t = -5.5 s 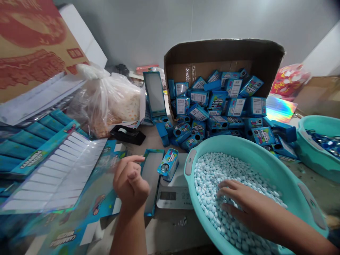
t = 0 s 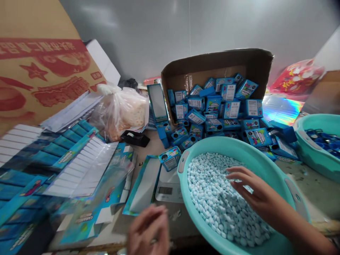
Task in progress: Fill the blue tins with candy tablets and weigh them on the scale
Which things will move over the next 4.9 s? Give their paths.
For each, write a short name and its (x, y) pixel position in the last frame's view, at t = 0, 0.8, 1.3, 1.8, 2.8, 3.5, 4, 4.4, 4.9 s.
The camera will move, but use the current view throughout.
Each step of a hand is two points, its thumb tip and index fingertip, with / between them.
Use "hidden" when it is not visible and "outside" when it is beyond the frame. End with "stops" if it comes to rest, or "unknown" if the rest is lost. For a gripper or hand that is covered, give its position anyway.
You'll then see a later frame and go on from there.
blue candy tin: (171, 159) (171, 159) (171, 159) (171, 159) (269, 165) (275, 174) (276, 177) (261, 177) (248, 170)
left hand: (162, 218)/(168, 217) (172, 159)/(175, 159) (190, 171)/(192, 158) (241, 233)/(234, 216) (238, 133)/(246, 144) (221, 145)/(230, 143) (220, 147)/(225, 147) stops
right hand: (232, 183)/(225, 181) (236, 176)/(230, 176) (236, 177)/(231, 178) (228, 190)/(224, 185) (257, 178)/(292, 150) (265, 180)/(292, 171) (260, 180)/(278, 169) (257, 189)/(283, 183) (246, 181)/(254, 171)

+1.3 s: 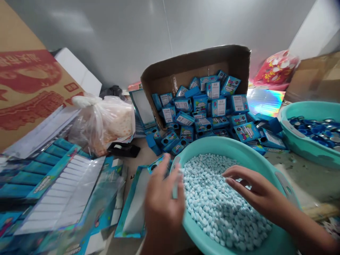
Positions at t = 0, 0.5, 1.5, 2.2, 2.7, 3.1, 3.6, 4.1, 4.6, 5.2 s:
blue candy tin: (158, 166) (158, 166) (255, 167) (261, 177) (263, 180) (248, 183) (236, 175) (276, 169) (182, 150) (159, 168)
left hand: (177, 184)/(178, 169) (239, 238)/(231, 220) (220, 138)/(231, 147) (210, 147)/(218, 144) (209, 150)/(213, 149) (209, 150)/(212, 148) (210, 151)/(214, 150) (225, 149)/(232, 147) (182, 165)/(173, 150) (161, 175)/(158, 167)
right hand: (227, 181)/(223, 182) (222, 193)/(218, 188) (245, 182)/(275, 147) (253, 183)/(277, 173) (249, 183)/(263, 172) (248, 194)/(269, 190) (237, 185)/(242, 175) (295, 163)/(298, 158) (236, 178)/(224, 171) (228, 211)/(218, 205)

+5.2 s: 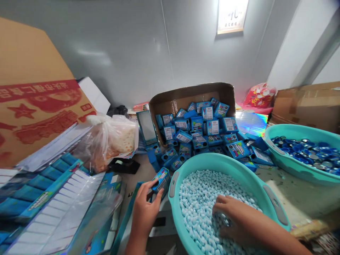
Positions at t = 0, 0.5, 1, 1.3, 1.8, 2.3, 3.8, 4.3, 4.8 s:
blue candy tin: (161, 182) (161, 183) (161, 183) (161, 183) (161, 183) (157, 190) hidden (132, 190) (132, 190)
blue candy tin: hidden hidden hidden hidden hidden hidden hidden (166, 163) (175, 204)
left hand: (163, 189)/(159, 181) (161, 213)/(164, 201) (230, 254)/(226, 236) (221, 242)/(227, 243) (157, 198)/(161, 193) (134, 244)/(135, 244) outside unknown
right hand: (227, 227)/(216, 220) (217, 212)/(219, 219) (226, 220)/(214, 215) (227, 220)/(219, 221) (222, 218)/(222, 225) (147, 188)/(158, 174) unknown

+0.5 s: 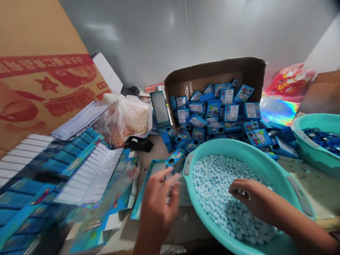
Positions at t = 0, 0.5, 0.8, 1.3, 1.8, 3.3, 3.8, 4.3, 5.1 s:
blue candy tin: (176, 161) (176, 161) (176, 161) (176, 161) (172, 166) hidden (147, 164) stops
blue candy tin: hidden hidden hidden hidden hidden hidden (178, 145) (196, 179) (207, 152)
left hand: (178, 186)/(181, 176) (241, 230)/(238, 214) (232, 218)/(238, 220) (174, 173)/(178, 169) (150, 207)/(151, 207) (144, 213)/(142, 217) unknown
right hand: (229, 193)/(231, 199) (237, 202)/(225, 196) (239, 201)/(229, 201) (234, 199)/(234, 205) (164, 163)/(173, 153) unknown

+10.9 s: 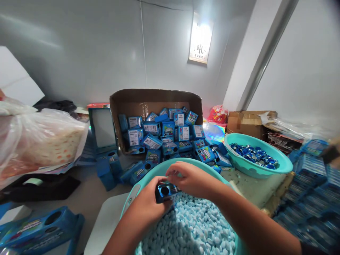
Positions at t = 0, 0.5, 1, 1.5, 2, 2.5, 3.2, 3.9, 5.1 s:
blue candy tin: (166, 192) (167, 192) (167, 194) (168, 194) hidden hidden (155, 180) (155, 183) (155, 178)
left hand: (171, 199)/(171, 184) (169, 202)/(173, 193) (169, 202)/(173, 191) (170, 207)/(173, 191) unknown
right hand: (170, 178)/(167, 183) (175, 189)/(180, 194) (174, 189)/(173, 197) (167, 189)/(162, 193) unknown

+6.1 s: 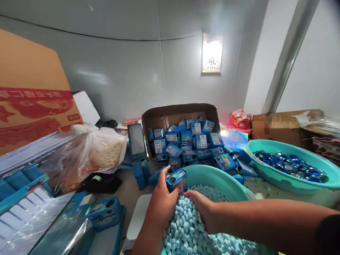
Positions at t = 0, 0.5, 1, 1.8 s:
blue candy tin: (177, 181) (179, 184) (182, 192) (180, 194)
left hand: (179, 183)/(170, 167) (179, 187)/(172, 170) (186, 202)/(185, 174) (185, 198)/(187, 185)

